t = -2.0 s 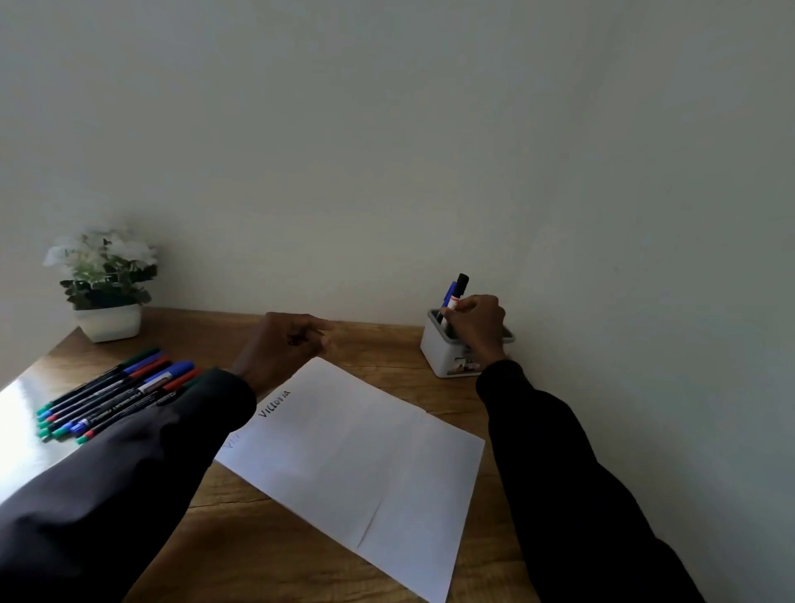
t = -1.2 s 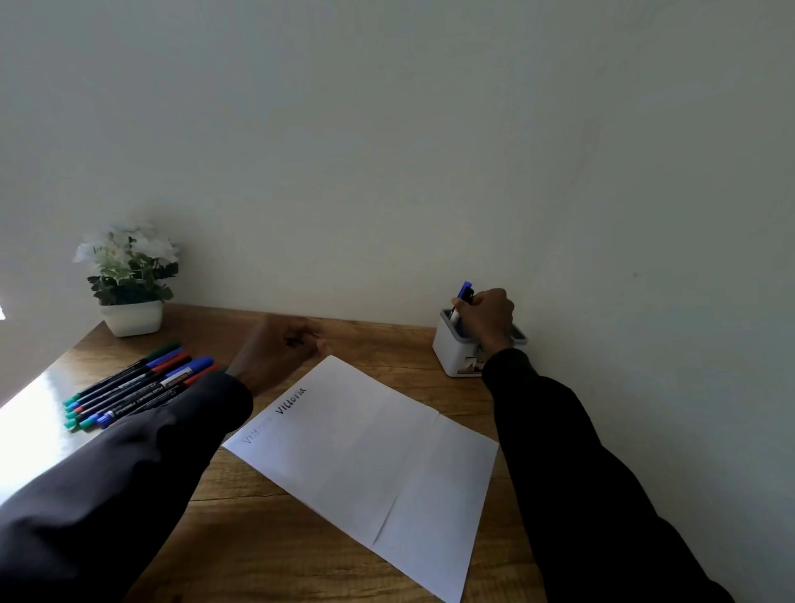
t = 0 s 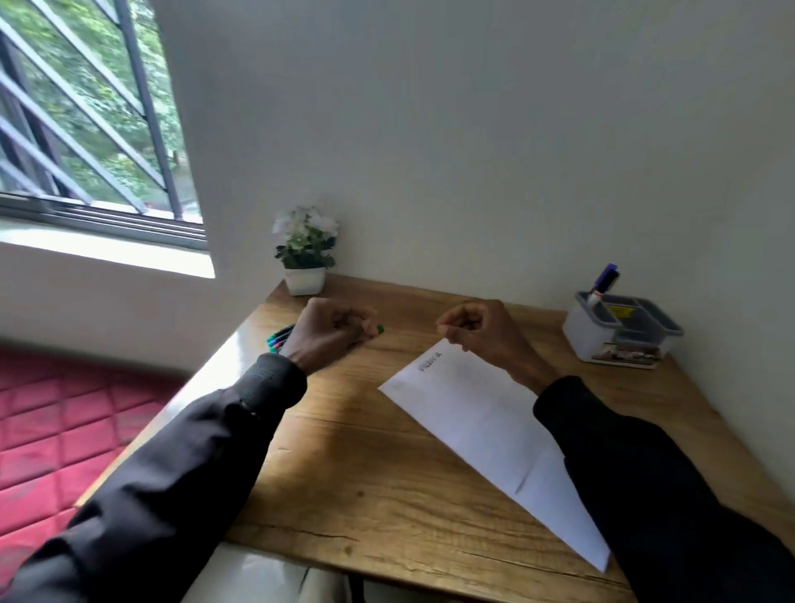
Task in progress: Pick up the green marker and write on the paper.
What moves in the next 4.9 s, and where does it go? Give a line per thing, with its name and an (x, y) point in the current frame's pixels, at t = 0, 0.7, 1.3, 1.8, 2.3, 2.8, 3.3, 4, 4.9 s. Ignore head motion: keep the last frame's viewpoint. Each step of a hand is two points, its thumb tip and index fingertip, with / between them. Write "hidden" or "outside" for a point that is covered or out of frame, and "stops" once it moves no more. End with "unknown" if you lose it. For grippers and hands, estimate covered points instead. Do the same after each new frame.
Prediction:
green marker with black barrel: hidden (352, 350) (436, 298) (485, 310) (492, 318) (510, 303) (488, 326) (486, 334) (486, 335)
green marker cap: (378, 329) (394, 325) (409, 321) (448, 320) (452, 319) (425, 316) (422, 327) (423, 332) (423, 335)
left hand: (369, 327)/(373, 318) (312, 337)/(316, 327) (392, 327)/(393, 317) (438, 319)/(442, 330) (439, 320)/(446, 319) (419, 319)/(419, 322) (423, 334)/(425, 329) (429, 339)/(430, 332) (428, 341)/(429, 332)
right hand: (442, 331)/(442, 328) (367, 349)/(359, 339) (429, 310)/(427, 306) (459, 311)/(462, 315) (466, 307)/(453, 318) (484, 294)/(464, 300) (454, 335)/(455, 339) (452, 341)/(457, 345) (453, 345)/(457, 345)

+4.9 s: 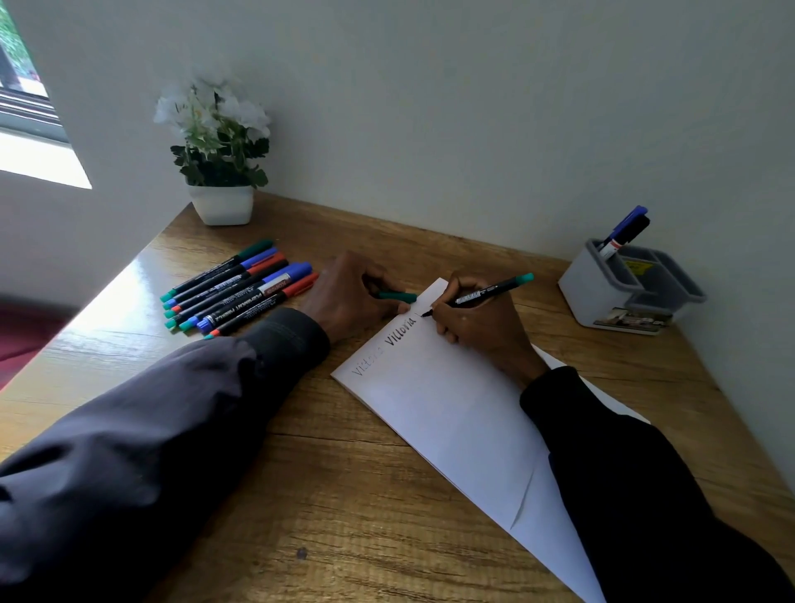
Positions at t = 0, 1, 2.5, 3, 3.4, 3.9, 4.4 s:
right hand: (435, 306)/(442, 308) (434, 295)/(440, 302) (441, 298)/(446, 306) (443, 298)/(449, 302) (445, 292)/(448, 299) stops

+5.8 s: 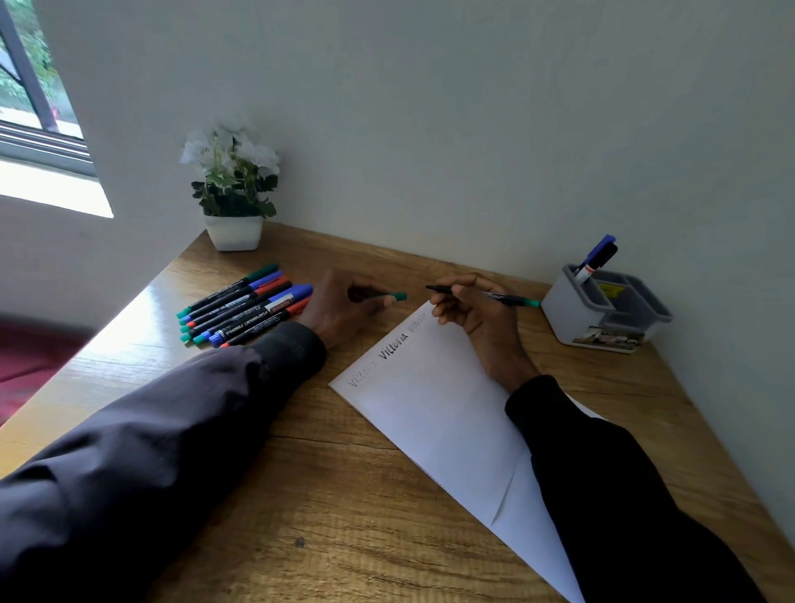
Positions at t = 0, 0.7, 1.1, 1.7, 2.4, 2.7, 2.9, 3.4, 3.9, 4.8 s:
green marker with black barrel: (484, 296) (465, 299) (456, 295) (453, 288) (514, 284) (629, 272) (645, 265) (606, 270) (603, 269) (599, 267)
green marker cap: (393, 296) (396, 297) (403, 294) (414, 287) (506, 245) (657, 245) (668, 234) (620, 251) (617, 252) (611, 252)
left hand: (389, 300)/(393, 291) (388, 302)/(395, 290) (392, 300)/(401, 287) (399, 292)/(404, 284) (482, 256)/(471, 260) (474, 274)/(464, 277) (479, 279)/(474, 286) (467, 283)/(458, 292) (455, 282)/(450, 283) (449, 286)/(445, 283)
right hand: (451, 288)/(439, 285) (434, 294)/(433, 297) (443, 287)/(437, 294) (437, 280)/(434, 291) (510, 284)/(510, 285) (625, 268)/(629, 270) (642, 251)/(647, 261) (594, 273)/(604, 276) (597, 264)/(604, 271) (574, 263)/(578, 264)

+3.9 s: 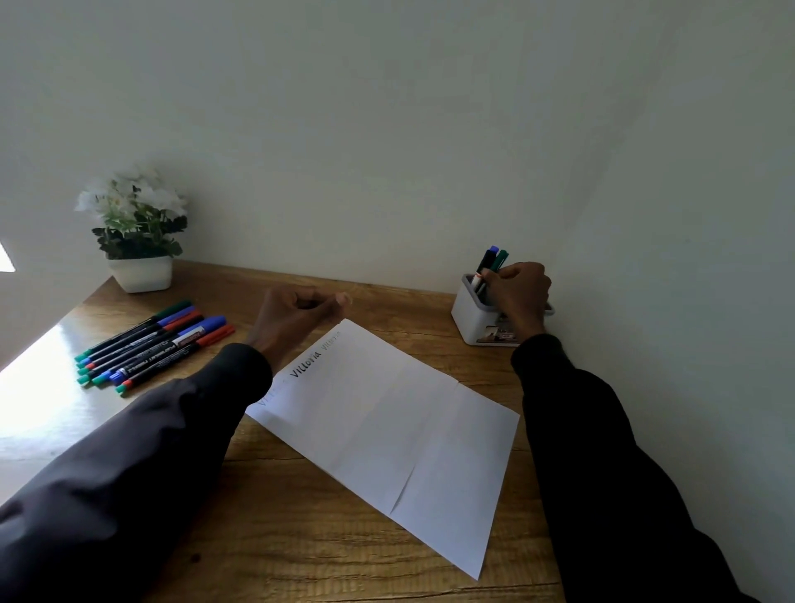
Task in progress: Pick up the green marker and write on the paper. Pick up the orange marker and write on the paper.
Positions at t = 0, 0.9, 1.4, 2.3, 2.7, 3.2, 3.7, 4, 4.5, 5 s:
orange marker with black barrel: (176, 357) (176, 357) (176, 357) (232, 350) (329, 284) (361, 294) (380, 290) (378, 333) (334, 388) (317, 390)
orange marker cap: (216, 334) (216, 334) (216, 334) (278, 315) (307, 305) (325, 297) (292, 305) (268, 339) (269, 368) (272, 374)
left hand: (349, 298)/(348, 300) (344, 302)/(344, 300) (209, 307)/(210, 308) (140, 327)/(146, 324) (258, 328)/(260, 304) (321, 312)/(331, 294) (285, 313)/(285, 322) (265, 349)/(270, 340) (264, 375)/(272, 362) (266, 382)/(272, 369)
right hand: (484, 272)/(493, 277) (460, 272)/(464, 273) (313, 315)/(318, 313) (255, 345)/(247, 341) (318, 299)/(316, 298) (338, 269)/(333, 294) (354, 267)/(329, 303) (348, 320)/(332, 333) (298, 392)/(296, 395) (280, 397)/(286, 403)

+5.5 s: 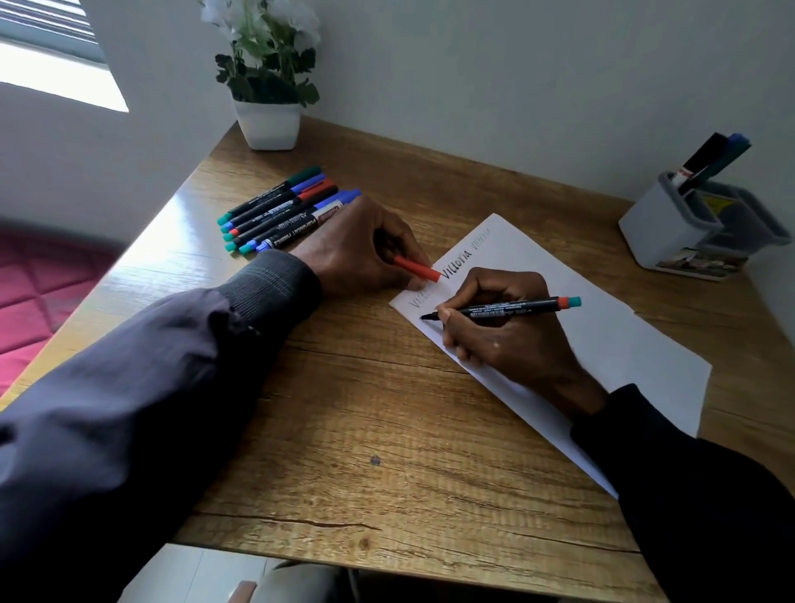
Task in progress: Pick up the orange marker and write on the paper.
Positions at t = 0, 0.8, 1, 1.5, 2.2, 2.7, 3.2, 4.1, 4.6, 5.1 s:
orange marker with black barrel: (501, 310) (502, 309) (501, 308) (505, 311) (503, 304) (510, 305) (512, 303) (515, 299) (516, 294) (518, 293)
right hand: (440, 306)/(443, 310) (441, 306)/(448, 314) (441, 302)/(447, 312) (443, 310)/(449, 316) (445, 300)/(451, 310) (447, 302)/(459, 315) (449, 300)/(462, 314) (455, 291)/(463, 305) (461, 289)/(467, 303) (463, 285)/(468, 299)

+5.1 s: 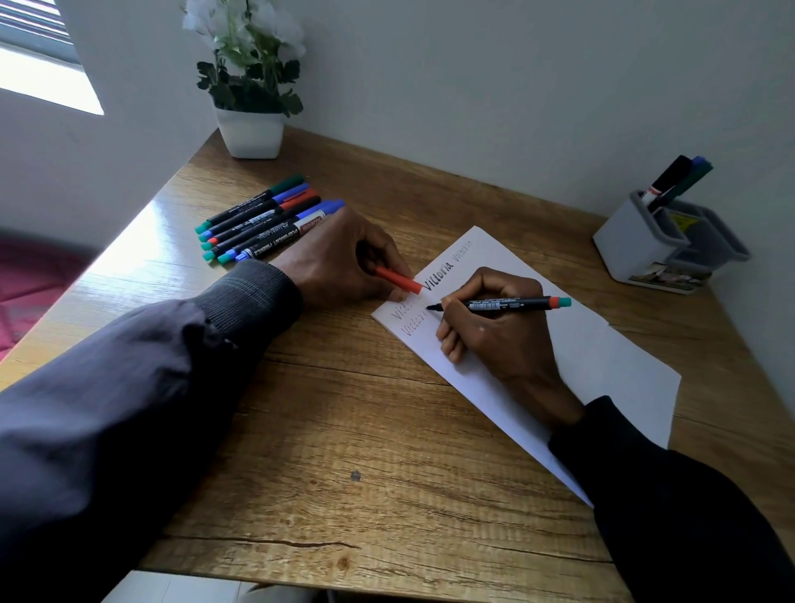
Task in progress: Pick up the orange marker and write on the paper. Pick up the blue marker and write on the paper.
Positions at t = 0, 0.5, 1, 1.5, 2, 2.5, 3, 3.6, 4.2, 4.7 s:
orange marker with black barrel: (499, 305) (503, 303) (519, 286) (500, 287) (534, 271) (612, 221) (750, 190) (696, 201) (710, 204) (724, 208)
orange marker cap: (399, 280) (398, 280) (401, 276) (407, 268) (463, 260) (564, 216) outside (722, 179) (735, 183) (750, 188)
left hand: (403, 291)/(413, 279) (404, 293)/(415, 279) (404, 287)/(412, 275) (403, 275)/(422, 265) (447, 256)/(457, 251) (536, 214)/(516, 234) (575, 193)/(549, 220) (489, 220)/(484, 237) (472, 217)/(465, 233) (340, 224)/(335, 241)
right hand: (445, 297)/(450, 310) (446, 301)/(454, 314) (478, 270)/(456, 270) (464, 275)/(459, 278) (485, 258)/(476, 255) (586, 221)/(622, 178) (720, 186)/(723, 189) (668, 208)/(677, 210) (683, 188)/(688, 189) (443, 234)/(449, 228)

